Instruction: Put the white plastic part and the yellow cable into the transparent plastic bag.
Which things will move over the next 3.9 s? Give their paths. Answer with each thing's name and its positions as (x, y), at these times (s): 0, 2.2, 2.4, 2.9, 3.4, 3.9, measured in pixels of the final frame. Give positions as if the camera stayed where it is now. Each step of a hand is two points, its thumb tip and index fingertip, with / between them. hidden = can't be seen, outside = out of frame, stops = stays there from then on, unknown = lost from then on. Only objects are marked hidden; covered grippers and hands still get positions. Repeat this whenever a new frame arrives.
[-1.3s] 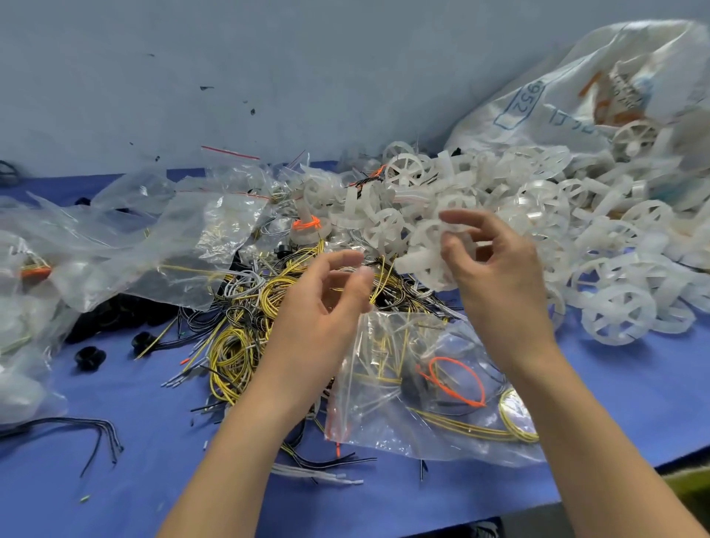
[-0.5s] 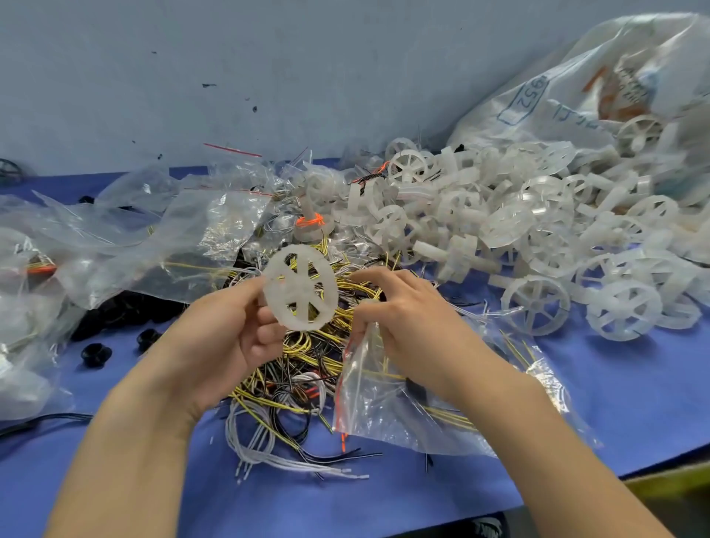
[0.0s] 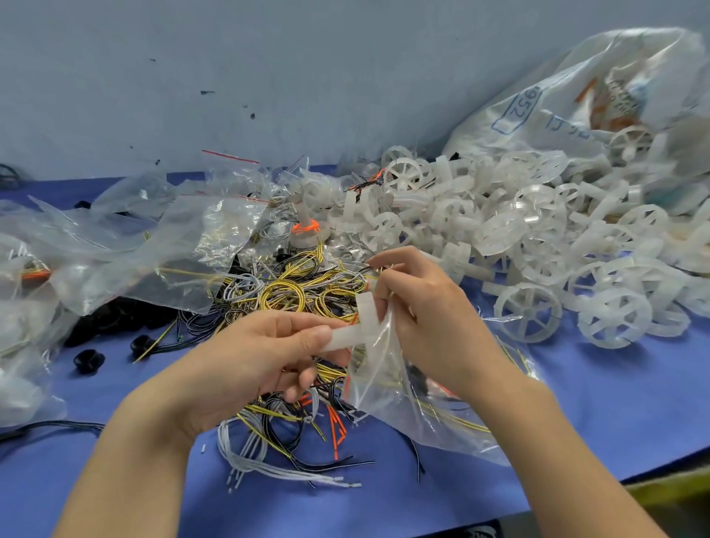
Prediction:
white plastic spoked wheel: (364, 329) hidden (499, 359) stops
white plastic spoked wheel: (527, 313) (527, 313) (522, 310) (513, 304) (485, 218) (357, 252)
clear zip bag with yellow cable: (427, 388) (419, 377) (432, 359) (422, 354) (419, 359) (390, 375)
left hand: (333, 334)/(359, 328) (442, 346)/(447, 341) (401, 341)/(409, 320) (345, 299)/(352, 290) (295, 277)/(318, 267) (321, 253)/(335, 254)
right hand: (393, 296)/(382, 312) (446, 262)/(416, 251) (505, 280)/(500, 262) (534, 285)/(508, 263) (500, 215)/(507, 189) (368, 251)/(361, 228)

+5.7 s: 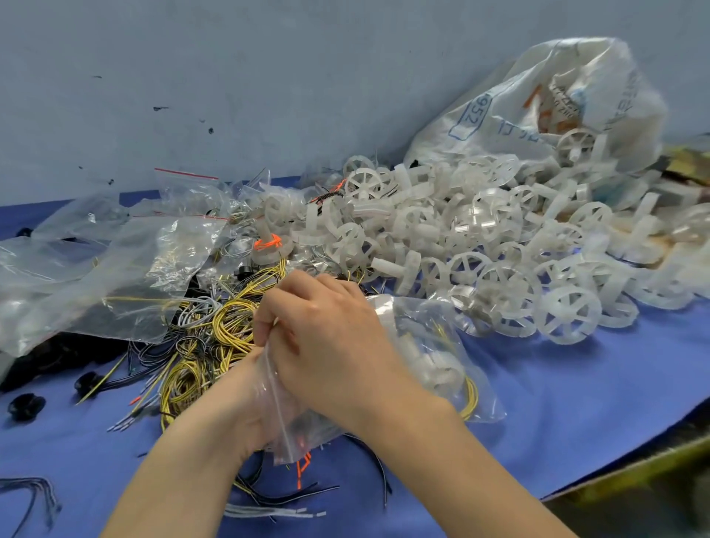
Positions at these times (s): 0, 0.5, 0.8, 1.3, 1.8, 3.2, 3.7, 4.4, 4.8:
clear zip bag with yellow cable: (388, 372) (391, 371) (386, 378) (353, 372) (355, 366) stops
small clear bag of metal parts: hidden hidden hidden hidden hidden (292, 189) (309, 207) (212, 291) (173, 323)
right hand: (275, 328)/(257, 333) (265, 347)/(248, 355) (291, 318)/(260, 320) (318, 297)/(287, 286) (315, 310)/(242, 309) (364, 241)/(324, 239) (328, 202)/(306, 219) (288, 251)/(263, 227) (373, 211)/(350, 198)

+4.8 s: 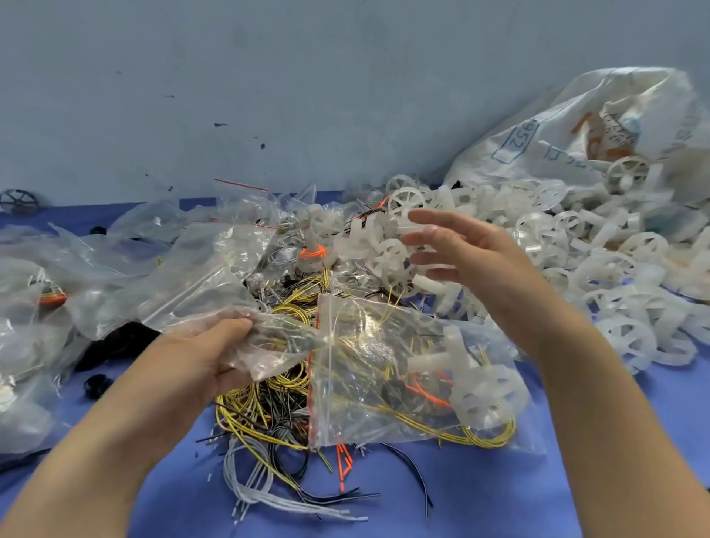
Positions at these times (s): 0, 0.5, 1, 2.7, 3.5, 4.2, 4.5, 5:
white plastic spoked wheel: (488, 396) (488, 396) (488, 396) (488, 396) (488, 396) (488, 396) (488, 407) (410, 423)
clear zip bag with yellow cable: (413, 377) (413, 377) (411, 379) (410, 380) (413, 380) (414, 376) (424, 360) (402, 341)
small clear bag of metal parts: (238, 322) (293, 320) (322, 321) (404, 372) (387, 380) (386, 354) (385, 341) (384, 315)
left hand: (249, 324)/(264, 323) (313, 337)/(337, 330) (369, 337)/(392, 325) (389, 344)/(390, 345) (334, 335)/(337, 358) (332, 314)/(340, 335) (380, 280)/(392, 291) (345, 221)/(363, 225)
right hand: (429, 230)/(407, 217) (389, 258)/(368, 251) (357, 300)/(331, 287) (391, 268)/(366, 262) (427, 256)/(407, 255) (418, 258)/(400, 259) (374, 257)/(353, 272) (389, 226)/(385, 251)

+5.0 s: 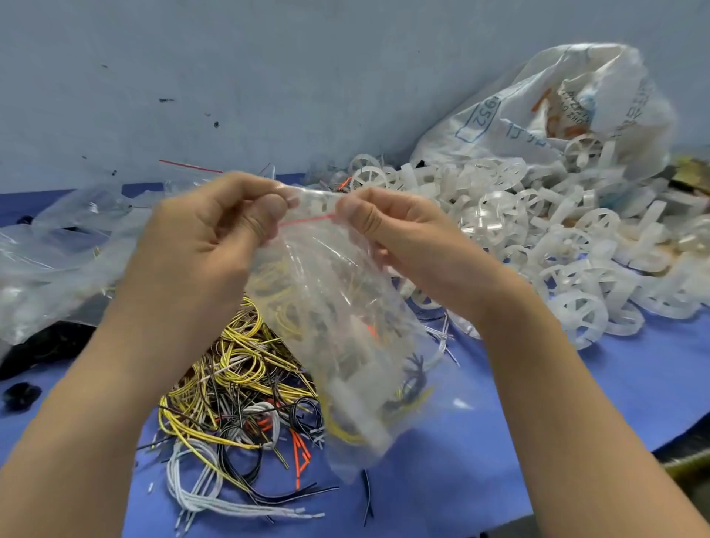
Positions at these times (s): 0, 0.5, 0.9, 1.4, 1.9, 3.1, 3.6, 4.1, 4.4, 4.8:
white plastic spoked wheel: (357, 415) (346, 403) (341, 383) (340, 388) (319, 350) (379, 426) stops
clear zip bag with yellow cable: (344, 327) (326, 315) (346, 305) (342, 303) (328, 268) (364, 341) (365, 342) (369, 343) (369, 344) (359, 339)
small clear bag of metal parts: (327, 300) (320, 287) (344, 288) (338, 286) (338, 242) (357, 323) (358, 324) (362, 339) (363, 352) (343, 333)
left hand: (282, 197)/(302, 201) (235, 174)/(249, 165) (284, 281)/(310, 288) (278, 253)/(288, 257) (228, 206)/(257, 215) (319, 256)/(316, 272) (313, 266)/(322, 286) (318, 262)/(330, 279) (317, 278)/(324, 306) (287, 253)/(288, 269)
right hand: (335, 202)/(331, 230) (360, 187)/(358, 183) (392, 189)/(387, 180) (379, 185)/(380, 161) (415, 150)/(387, 173) (382, 199)/(370, 219) (377, 203)/(369, 220) (382, 199)/(371, 219) (374, 205)/(367, 220) (380, 204)/(369, 219)

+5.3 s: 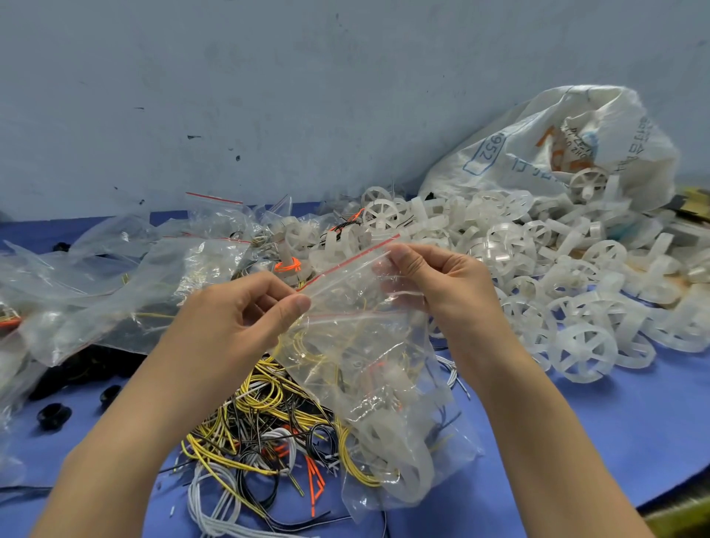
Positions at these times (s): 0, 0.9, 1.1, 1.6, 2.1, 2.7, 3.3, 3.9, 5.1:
white plastic spoked wheel: (394, 454) (389, 454) (393, 452) (401, 454) (402, 454) (399, 455) (399, 456) (401, 458) (408, 457)
clear zip bag with yellow cable: (375, 369) (374, 386) (378, 384) (382, 386) (379, 386) (378, 385) (377, 384) (377, 385) (385, 396)
small clear bag of metal parts: (361, 361) (363, 365) (366, 363) (371, 368) (368, 366) (368, 363) (362, 362) (366, 363) (378, 372)
left hand: (309, 302)/(301, 318) (352, 262)/(356, 276) (355, 268)/(349, 288) (371, 280)/(359, 286) (359, 272)/(364, 293) (357, 263)/(350, 268) (350, 279)/(345, 279) (341, 269)/(343, 282) (349, 219)/(340, 300)
right hand: (392, 247)/(381, 258) (354, 272)/(345, 267) (362, 270)/(354, 266) (365, 269)/(357, 269) (369, 267)/(358, 263) (367, 265)/(355, 269) (369, 264)/(356, 275) (359, 271)/(359, 280) (353, 272)/(347, 279)

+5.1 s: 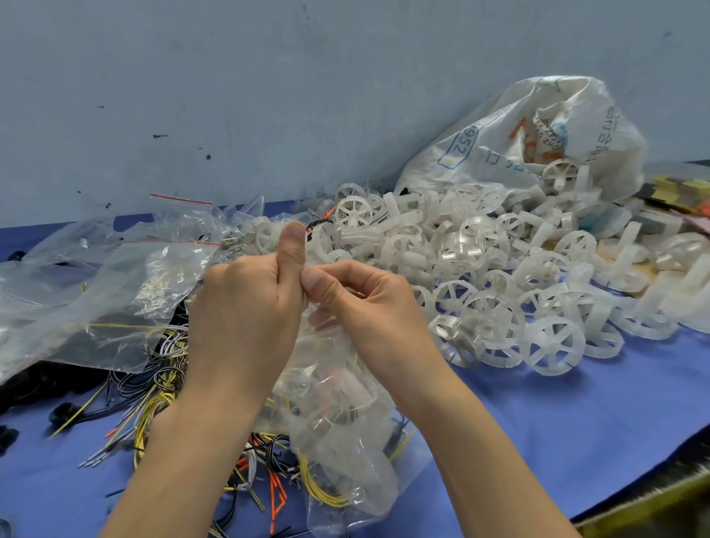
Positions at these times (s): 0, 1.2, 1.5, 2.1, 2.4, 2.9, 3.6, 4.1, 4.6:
white plastic spoked wheel: (361, 468) (360, 462) (359, 458) (171, 525) (68, 499) hidden hidden hidden hidden
clear zip bag with yellow cable: (338, 405) (346, 369) (344, 359) (284, 335) (226, 332) (33, 229) outside outside outside
small clear bag of metal parts: (331, 379) (331, 356) (321, 357) (108, 384) hidden hidden hidden hidden hidden
empty clear zip bag: (122, 304) (122, 304) (122, 304) (122, 304) (122, 304) (122, 304) (101, 290) (6, 170) (348, 342)
left hand: (292, 219)/(293, 305) (210, 275)/(209, 361) (185, 269)/(222, 334) outside outside outside outside outside (203, 291)/(252, 295)
right hand: (303, 275)/(297, 282) (368, 236)/(363, 244) (363, 227)/(358, 238) (182, 112)/(182, 144) outside/(20, 149) outside (88, 377)/(98, 327) (57, 115)/(51, 121) (449, 279)/(438, 264)

